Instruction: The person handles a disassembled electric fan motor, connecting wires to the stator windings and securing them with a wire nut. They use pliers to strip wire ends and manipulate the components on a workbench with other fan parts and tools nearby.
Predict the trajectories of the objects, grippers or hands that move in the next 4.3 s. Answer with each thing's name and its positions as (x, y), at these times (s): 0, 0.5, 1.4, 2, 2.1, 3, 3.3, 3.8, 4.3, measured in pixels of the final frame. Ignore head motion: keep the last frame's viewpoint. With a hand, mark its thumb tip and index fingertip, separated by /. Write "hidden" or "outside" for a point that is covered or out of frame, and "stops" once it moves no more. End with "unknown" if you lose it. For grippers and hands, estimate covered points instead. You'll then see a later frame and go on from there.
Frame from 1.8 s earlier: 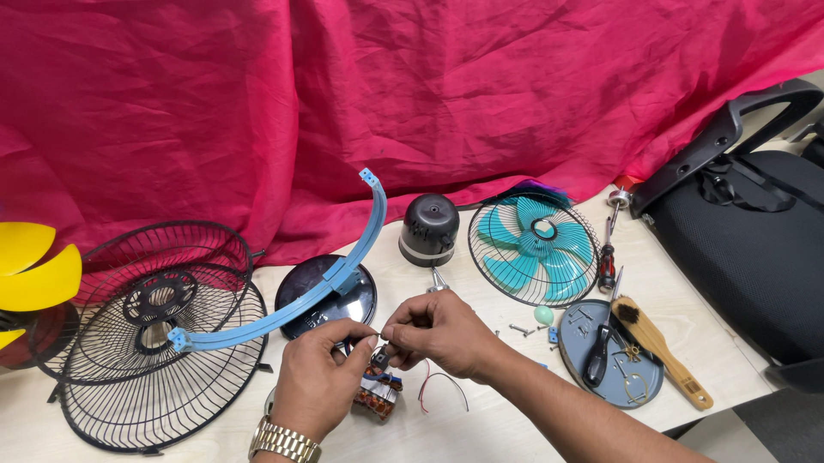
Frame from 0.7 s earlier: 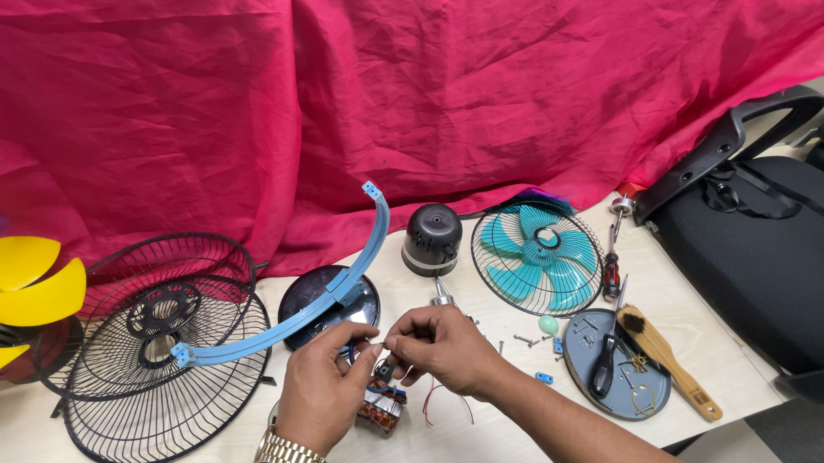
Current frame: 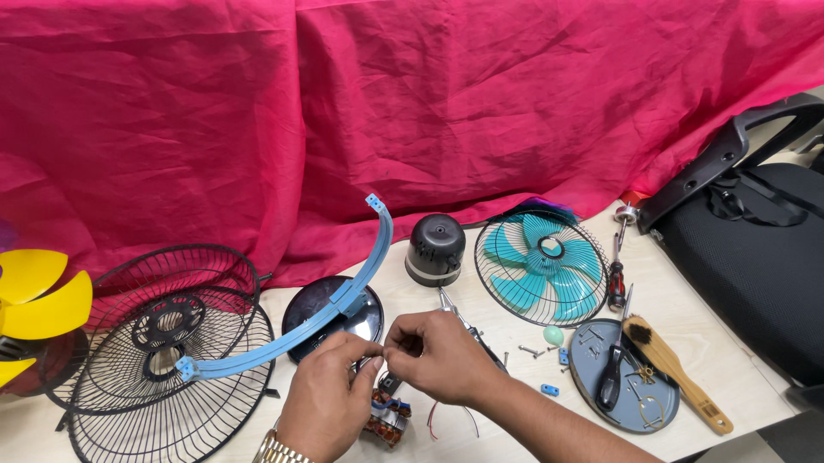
left hand: (376, 364)/(379, 350) (371, 357)/(366, 341) (367, 356)/(359, 350) (365, 356)/(358, 349) (366, 355)/(358, 350) (365, 356)/(364, 355) (366, 357)/(363, 356) (364, 367)/(365, 358) (367, 353)/(364, 350)
right hand: (390, 357)/(394, 361) (387, 346)/(383, 354) (379, 350)/(375, 353) (378, 354)/(373, 359) (378, 353)/(373, 358) (378, 356)/(383, 355) (376, 355)/(383, 352) (377, 365)/(387, 362) (378, 349)/(375, 356)

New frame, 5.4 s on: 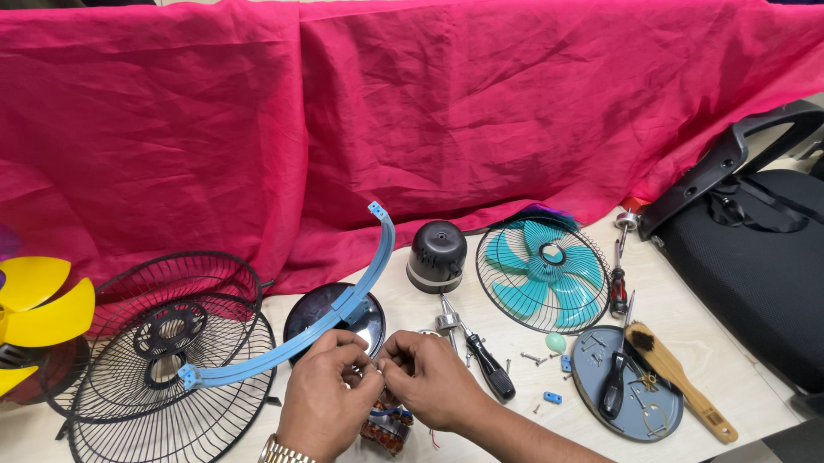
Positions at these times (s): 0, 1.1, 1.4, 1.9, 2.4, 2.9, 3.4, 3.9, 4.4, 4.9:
left hand: (376, 367)/(367, 361) (385, 359)/(376, 350) (386, 352)/(376, 351) (381, 353)/(382, 345) (378, 341)/(374, 347) (379, 345)/(372, 352) (374, 349)/(379, 353) (367, 352)/(374, 352) (357, 334)/(365, 339) (367, 337)/(372, 343)
right hand: (382, 365)/(384, 373) (391, 349)/(399, 348) (391, 345)/(402, 346) (390, 343)/(399, 345) (379, 346)/(379, 338) (382, 352)/(392, 358) (388, 348)/(389, 351) (382, 355)/(384, 360) (397, 338)/(388, 330) (376, 366)/(379, 351)

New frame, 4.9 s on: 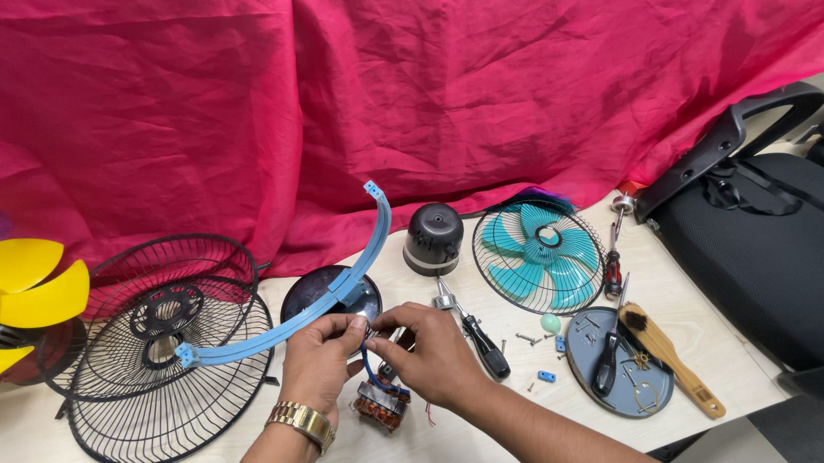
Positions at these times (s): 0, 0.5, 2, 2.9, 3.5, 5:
left hand: (362, 318)/(368, 324) (376, 330)/(372, 330) (347, 325)/(354, 327) (362, 325)/(362, 331) (368, 341)/(361, 341) (285, 327)/(289, 332)
right hand: (371, 345)/(374, 330) (391, 334)/(394, 338) (375, 333)/(373, 332) (370, 350)/(370, 345) (375, 347)/(378, 348) (370, 364)/(360, 371)

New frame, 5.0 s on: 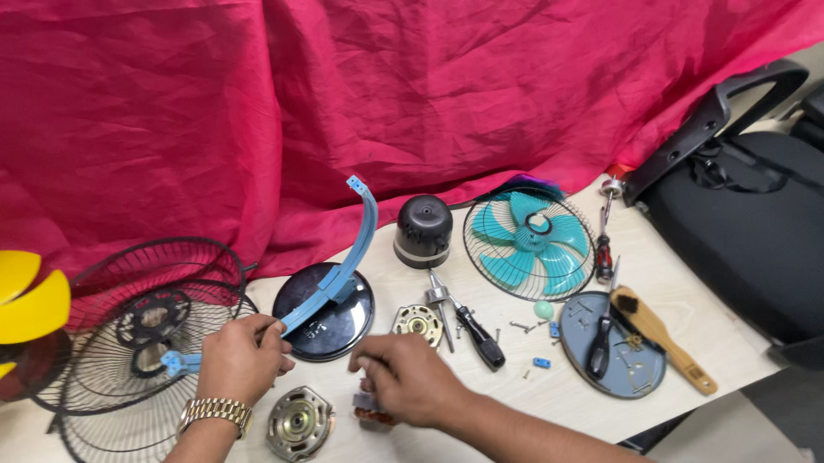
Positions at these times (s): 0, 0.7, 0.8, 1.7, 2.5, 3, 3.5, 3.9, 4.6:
copper-wound motor stator with lead wires: (373, 410) (383, 396) stops
left hand: (281, 328)/(285, 333) (379, 340)/(382, 340) (379, 334)/(381, 337) (358, 321)/(373, 325) (367, 323)/(362, 303) (376, 333)/(378, 331) stops
right hand: (367, 362)/(358, 369) (384, 324)/(384, 327) (386, 325)/(391, 327) (388, 321)/(381, 314) (391, 321)/(395, 325) (397, 317)/(399, 322) (387, 325)/(389, 333) (390, 324)/(390, 332) (391, 331)/(386, 326)

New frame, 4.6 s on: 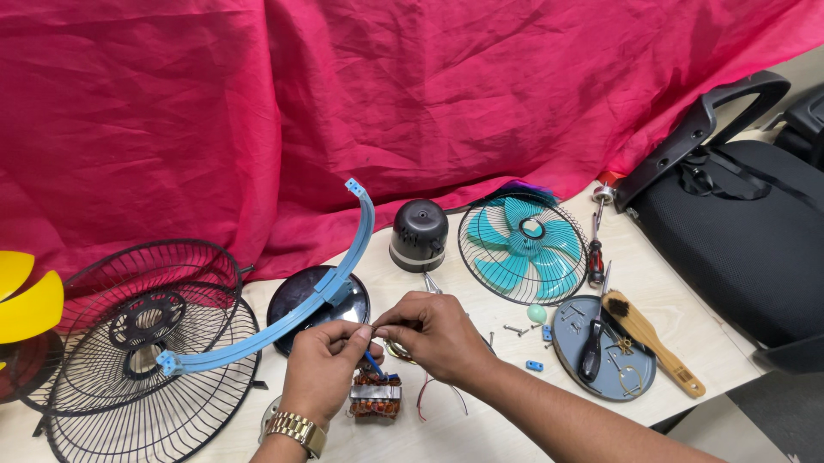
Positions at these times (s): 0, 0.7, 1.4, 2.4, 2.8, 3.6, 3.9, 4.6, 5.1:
left hand: (366, 331)/(375, 334) (376, 337)/(379, 345) (374, 334)/(380, 344) (379, 338)/(381, 343) (381, 340)/(375, 342) (384, 334)/(382, 337) (369, 326)/(369, 331) (379, 335)/(379, 343) (380, 337)/(381, 342)
right hand: (383, 333)/(379, 328) (391, 339)/(395, 340) (383, 342)/(380, 330) (390, 343)/(395, 339) (388, 320)/(399, 355) (392, 300)/(401, 347) (372, 335)/(376, 316) (386, 330)/(395, 328) (388, 319)/(402, 333)

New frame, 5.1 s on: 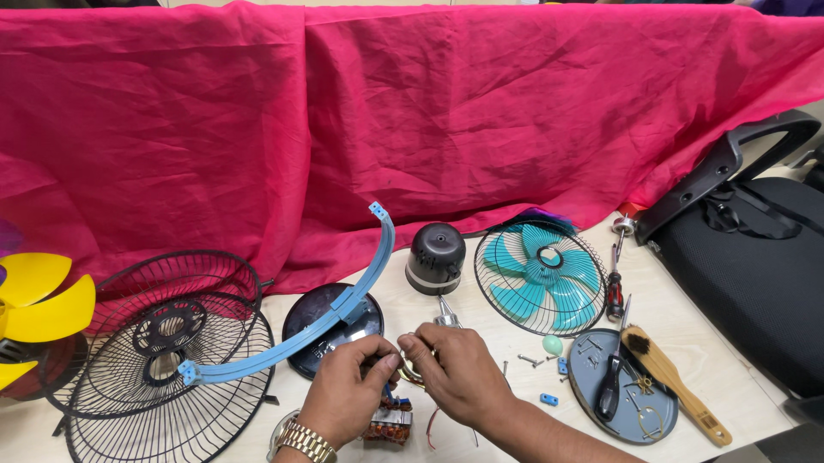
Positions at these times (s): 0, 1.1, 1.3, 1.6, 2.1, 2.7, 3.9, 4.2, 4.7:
right hand: (404, 343)/(417, 357) (398, 355)/(400, 352) (402, 352)/(412, 354) (405, 349)/(417, 357) (400, 361)/(406, 356) (401, 347)/(418, 368) (398, 342)/(413, 367) (393, 371)/(400, 356) (403, 354)/(418, 364)

